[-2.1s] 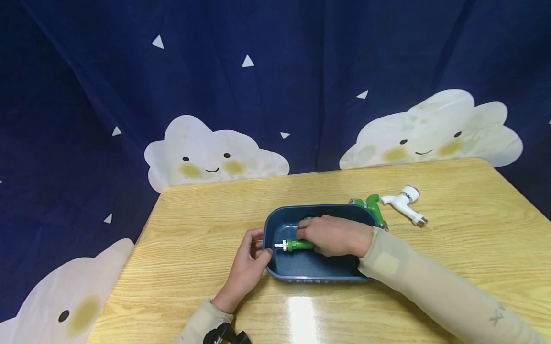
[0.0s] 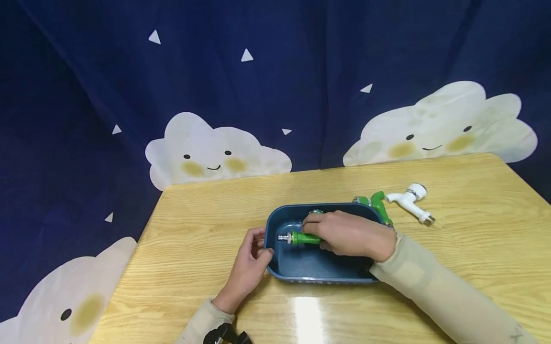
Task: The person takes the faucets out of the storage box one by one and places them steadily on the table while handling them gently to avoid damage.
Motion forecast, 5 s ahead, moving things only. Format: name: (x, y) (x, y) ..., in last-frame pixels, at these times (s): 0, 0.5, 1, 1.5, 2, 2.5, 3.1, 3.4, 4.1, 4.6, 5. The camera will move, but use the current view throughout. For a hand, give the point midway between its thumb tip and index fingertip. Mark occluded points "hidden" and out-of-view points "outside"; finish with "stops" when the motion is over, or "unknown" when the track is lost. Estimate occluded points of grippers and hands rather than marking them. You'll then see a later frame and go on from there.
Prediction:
green faucet with metal nozzle: (312, 239) (314, 237) (316, 235) (315, 236) (315, 237) (317, 234) (321, 230) (323, 229) (326, 226) (332, 222) (336, 219)
right hand: (313, 240) (316, 238) (317, 236) (316, 238) (316, 238) (319, 235) (323, 230) (324, 228) (328, 226) (332, 223) (335, 220)

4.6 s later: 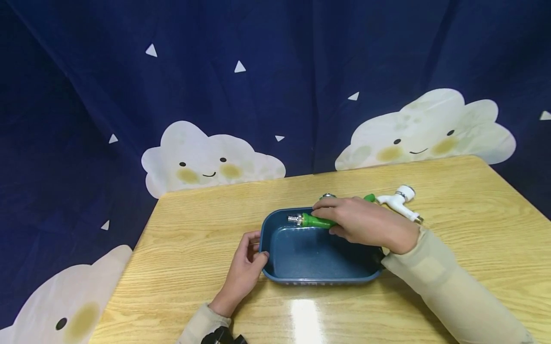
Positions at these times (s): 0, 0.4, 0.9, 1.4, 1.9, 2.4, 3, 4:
green faucet with metal nozzle: (325, 224) (328, 220) (333, 215) (337, 211) (340, 208) (342, 203) (346, 200) (351, 196)
right hand: (324, 224) (327, 221) (332, 215) (335, 211) (338, 208) (342, 205) (346, 202) (352, 199)

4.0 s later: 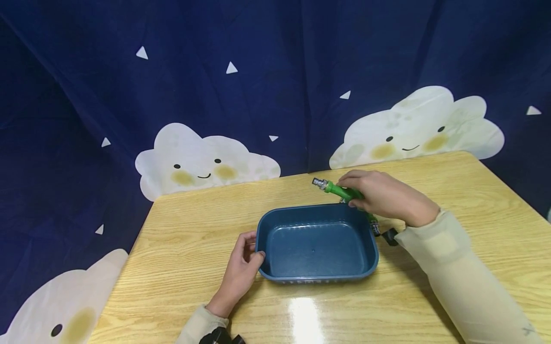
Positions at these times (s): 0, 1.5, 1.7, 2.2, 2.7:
green faucet with metal nozzle: (345, 194) (354, 189) (355, 188) (359, 185) (361, 184)
right hand: (346, 196) (354, 192) (355, 192) (358, 190) (361, 188)

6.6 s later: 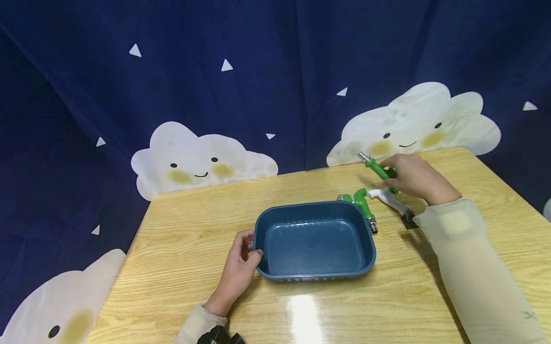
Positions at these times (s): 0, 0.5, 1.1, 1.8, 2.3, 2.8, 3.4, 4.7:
green faucet with metal nozzle: (383, 174) (386, 175) (389, 175) (396, 173) (400, 173) (404, 172) (408, 173) (409, 180)
right hand: (383, 176) (384, 178) (389, 178) (395, 179) (401, 180) (406, 177) (409, 180) (414, 191)

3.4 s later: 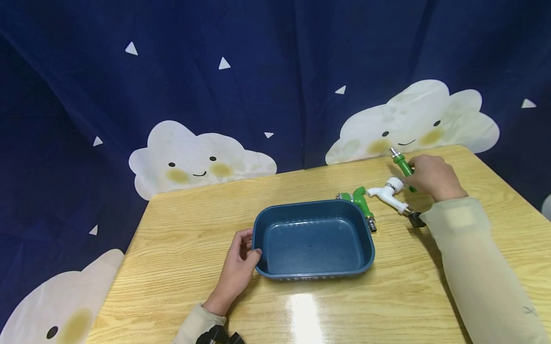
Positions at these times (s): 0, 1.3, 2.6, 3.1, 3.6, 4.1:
green faucet with metal nozzle: (407, 171) (408, 179) (406, 182) stops
right hand: (408, 178) (413, 189) (409, 191) (410, 184) (409, 181) unknown

